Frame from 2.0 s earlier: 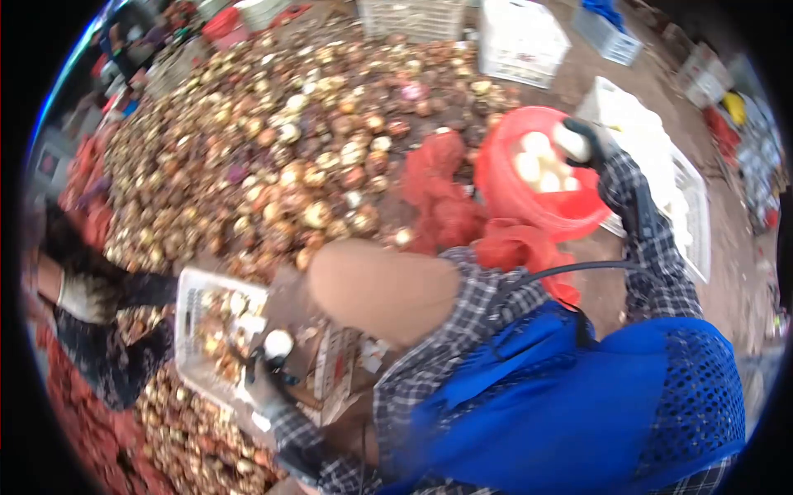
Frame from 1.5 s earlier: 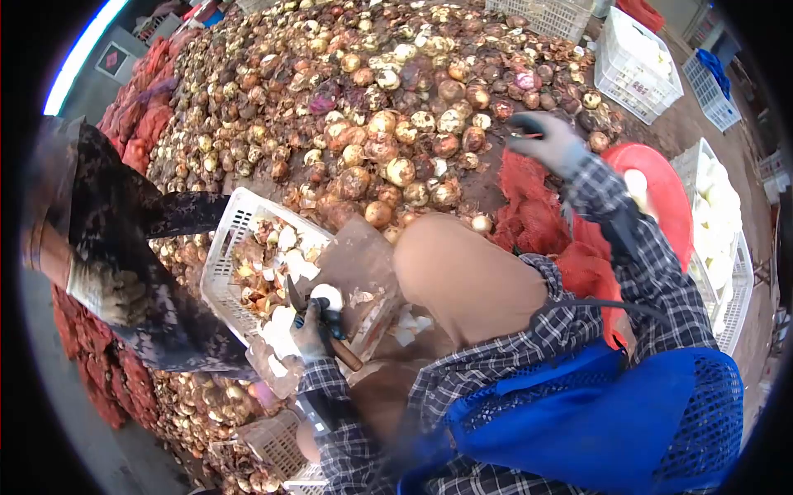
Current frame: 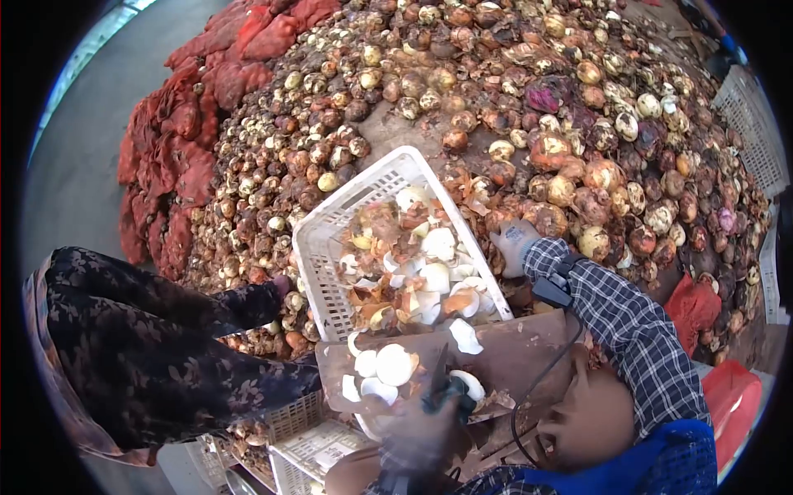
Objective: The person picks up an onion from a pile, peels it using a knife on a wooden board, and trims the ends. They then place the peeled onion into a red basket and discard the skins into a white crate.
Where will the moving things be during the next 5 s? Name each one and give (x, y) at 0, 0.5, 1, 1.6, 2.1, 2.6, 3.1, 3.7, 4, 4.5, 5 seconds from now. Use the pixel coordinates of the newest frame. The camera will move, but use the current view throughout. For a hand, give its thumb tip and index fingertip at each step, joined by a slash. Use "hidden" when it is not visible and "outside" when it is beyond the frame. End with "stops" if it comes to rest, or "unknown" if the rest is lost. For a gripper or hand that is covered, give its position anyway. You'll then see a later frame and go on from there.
wooden-handled knife: (440, 377) (438, 374) (448, 375) (444, 362) hidden hidden hidden (427, 366) (445, 382) (477, 410) (479, 402)
large onion: hidden hidden hidden (562, 243) (501, 355) (507, 338) (464, 367) (494, 359) (480, 374) (478, 387) (469, 397)
left hand: (448, 399)/(446, 389) (450, 390)/(446, 377) (462, 391)/(458, 380) (457, 380)/(451, 364) (387, 360)/(369, 348) (428, 376)/(421, 358) (429, 384)/(434, 372) (443, 374)/(432, 362) (406, 382)/(384, 365) (487, 434)/(465, 413) (488, 429)/(465, 416)
right hand: (509, 268)/(503, 245) (500, 273)/(497, 254) (510, 283)/(503, 256) (568, 229)/(562, 213) (509, 366)/(499, 330) (480, 333)/(485, 296) (458, 375)/(455, 334) (479, 341)/(478, 320) (480, 354)/(482, 333) (492, 373)/(487, 348) (484, 386)/(480, 366)

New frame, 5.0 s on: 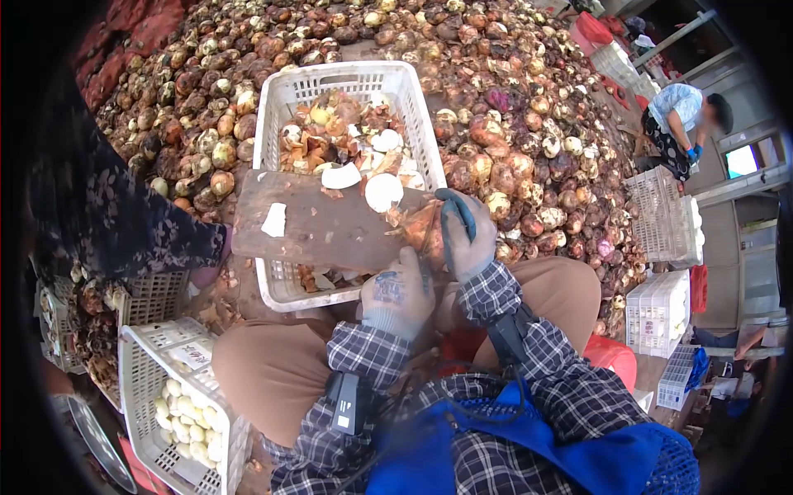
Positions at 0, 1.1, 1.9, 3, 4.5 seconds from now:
large onion: (428, 229) (429, 207) hidden (423, 215) (429, 221)
small white onion piece: (384, 192) (384, 192) (433, 209) (312, 184) (312, 184)
left hand: (427, 282)/(405, 264) (432, 263)/(404, 243) (389, 237)/(389, 232) (405, 247)/(393, 240) (420, 279)/(405, 248)
right hand: (448, 215)/(449, 196) (443, 172)/(434, 171) (447, 196)/(438, 161) (420, 188)/(423, 166) (448, 200)/(444, 181)

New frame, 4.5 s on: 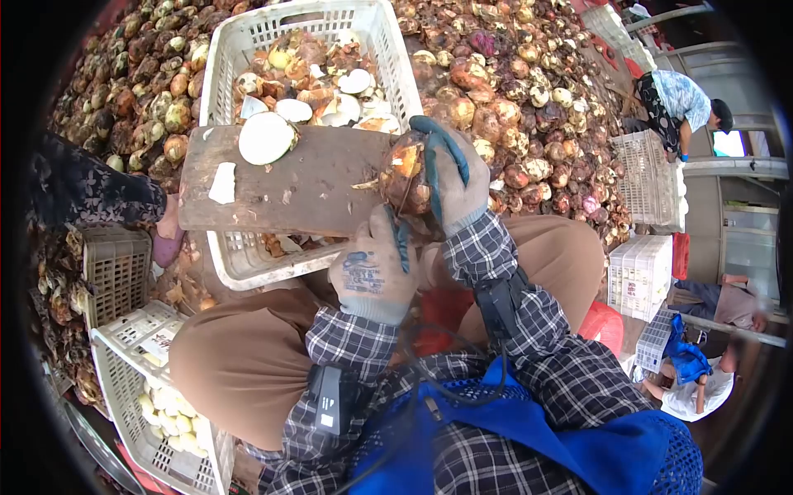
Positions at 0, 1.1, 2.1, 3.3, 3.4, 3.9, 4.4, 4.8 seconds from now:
wooden-handled knife: (401, 208) (388, 192) (400, 211) (384, 172) (381, 173) (364, 183) (425, 208) (413, 197)
large onion: (409, 174) (399, 162) (408, 179) (410, 153) (405, 147) (414, 162) (425, 167) (412, 166)
left hand: (398, 244)/(379, 208) (391, 238)/(366, 217) (409, 261)/(379, 240) (404, 216)/(374, 197) (403, 211)/(371, 189) (372, 215)/(353, 206) (425, 246)/(397, 218) (417, 238)/(390, 217)
right hand: (433, 148)/(428, 125) (399, 114)/(398, 124) (408, 137)/(410, 134) (395, 105)/(398, 116) (394, 101)/(400, 112) (414, 113)/(402, 112) (439, 133)/(428, 123) (428, 123)/(416, 122)

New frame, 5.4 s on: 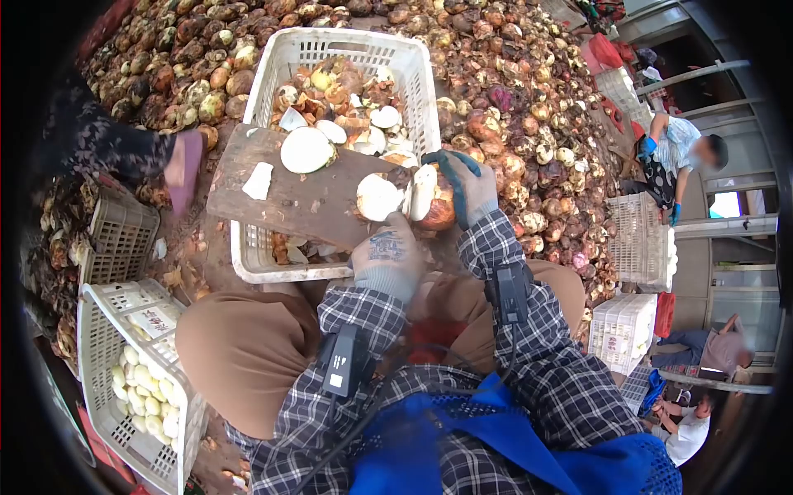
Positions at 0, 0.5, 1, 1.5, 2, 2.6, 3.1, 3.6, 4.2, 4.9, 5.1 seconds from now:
wooden-handled knife: (408, 208) (403, 211) (406, 200) (382, 223) (364, 221) (363, 236) (360, 195) (375, 208) (398, 253) (413, 258) (411, 251)
large onion: (432, 197) (433, 196) (427, 200) (419, 211) (413, 209) (408, 203) (442, 223) (466, 213) (482, 202) (493, 198) (486, 195)
left hand: (413, 247)/(389, 229) (420, 247)/(397, 233) (408, 236)/(389, 219) (396, 236)/(384, 229) (377, 207)/(369, 204) (374, 222)/(368, 214) (386, 194)/(387, 171) (378, 236)/(373, 201) (388, 288)/(391, 248) (396, 301)/(406, 260) (399, 297)/(409, 248)
right hand: (445, 154)/(435, 155) (447, 151)/(435, 153) (440, 159)/(434, 158) (442, 166)/(426, 173) (422, 164)/(430, 185) (407, 168)/(419, 175) (464, 243)/(441, 185) (471, 264)/(467, 167) (458, 253)/(503, 155) (515, 232)/(501, 159) (504, 228)/(494, 162)

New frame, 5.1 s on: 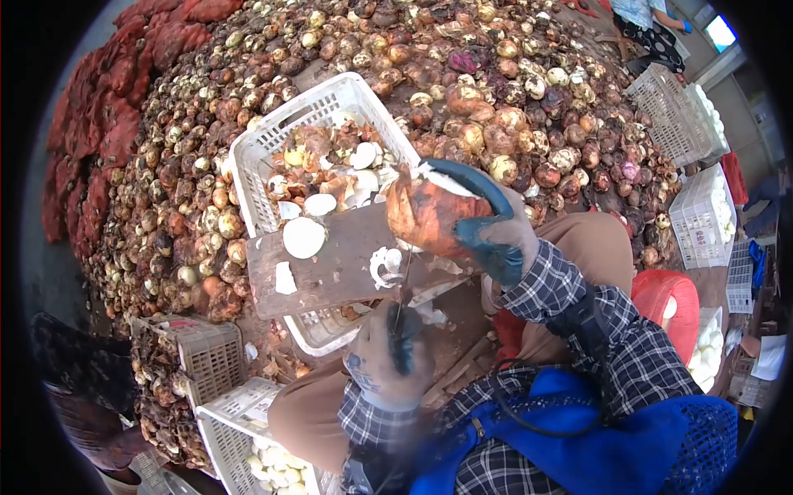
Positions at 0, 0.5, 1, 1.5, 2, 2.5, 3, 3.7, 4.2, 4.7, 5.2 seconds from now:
wooden-handled knife: (404, 295) (398, 280) (347, 283) (364, 301) (345, 304) (382, 298) (359, 290) (351, 287) (312, 308) (359, 302) (387, 301)
large onion: (437, 214) (431, 227) (428, 232) (407, 284) (408, 269) (426, 237) (416, 251) (401, 326) (415, 280) (417, 251) (421, 241)
left hand: (413, 336)/(397, 296) (389, 316)/(363, 279) (370, 300)/(354, 284) (341, 285)/(365, 259) (334, 289)/(342, 267) (382, 314)/(356, 277) (378, 310)/(353, 273) (349, 298)/(367, 271) (346, 300)/(329, 274) (372, 311)/(341, 280) (389, 311)/(358, 276)
right hand: (468, 240)/(433, 172) (450, 226)/(430, 199) (449, 244)/(430, 197) (432, 317)/(388, 230) (428, 265)/(397, 240) (455, 257)/(416, 201) (436, 302)/(408, 194) (439, 381)/(370, 259) (419, 305)/(396, 233) (439, 257)/(408, 215) (440, 254)/(417, 199)

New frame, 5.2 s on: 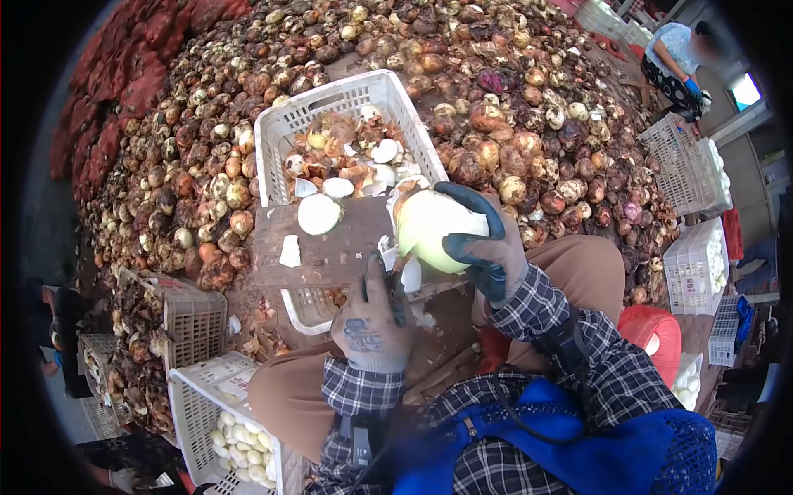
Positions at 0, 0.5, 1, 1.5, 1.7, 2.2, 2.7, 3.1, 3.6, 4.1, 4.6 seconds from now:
wooden-handled knife: (395, 285) (347, 255) (368, 285) (351, 297) (357, 302) hidden hidden hidden hidden (416, 270) (404, 253)
large onion: (441, 230) (440, 253) (423, 290) (416, 253) (431, 247) (471, 200) (448, 182) (445, 173) (446, 185) (460, 224) (467, 215)
left hand: (394, 295)/(373, 255) (370, 282)/(361, 264) (356, 277)/(388, 253) (348, 277)/(358, 269) (336, 259)/(336, 255) (426, 291)/(392, 250) (422, 293)/(374, 260) (439, 289)/(387, 256) (428, 291)/(384, 256) (422, 295)/(394, 264) (415, 292)/(389, 247)
right hand: (459, 243)/(442, 192) (453, 285)/(429, 203) (452, 356)/(400, 217) (432, 288)/(429, 208) (455, 270)/(425, 207) (496, 204)/(472, 190) (459, 194)/(448, 169) (462, 181)/(450, 157) (472, 186)/(450, 167) (507, 211)/(452, 191) (486, 249)/(473, 170)

